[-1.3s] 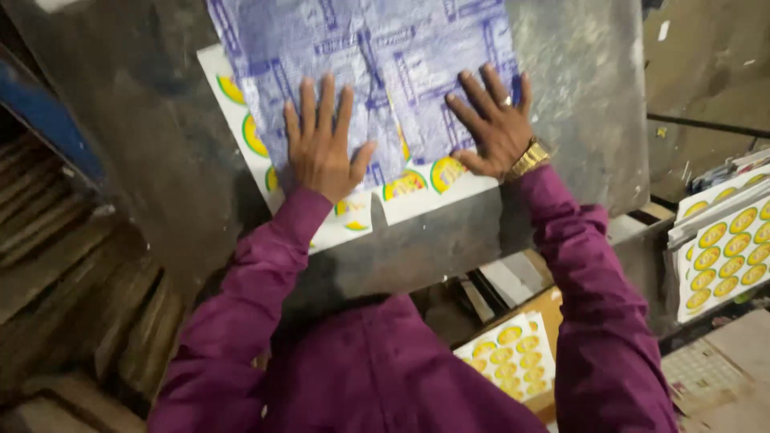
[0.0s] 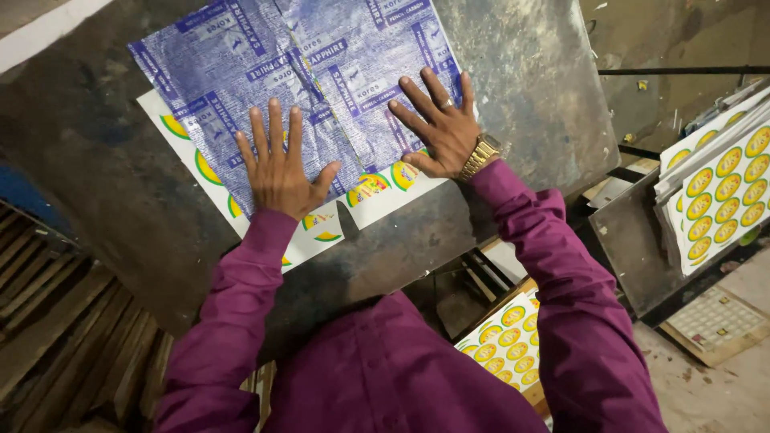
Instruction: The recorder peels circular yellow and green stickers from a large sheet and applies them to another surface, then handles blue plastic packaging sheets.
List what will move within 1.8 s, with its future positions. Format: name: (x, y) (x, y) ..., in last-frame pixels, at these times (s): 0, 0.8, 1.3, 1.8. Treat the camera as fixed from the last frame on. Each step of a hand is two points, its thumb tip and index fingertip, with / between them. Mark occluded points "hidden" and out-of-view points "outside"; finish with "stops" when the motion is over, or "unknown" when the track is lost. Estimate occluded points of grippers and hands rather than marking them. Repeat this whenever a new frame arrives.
left hand: (338, 160)/(292, 109) (336, 165)/(291, 110) (331, 174)/(279, 121) (235, 230)/(166, 196)

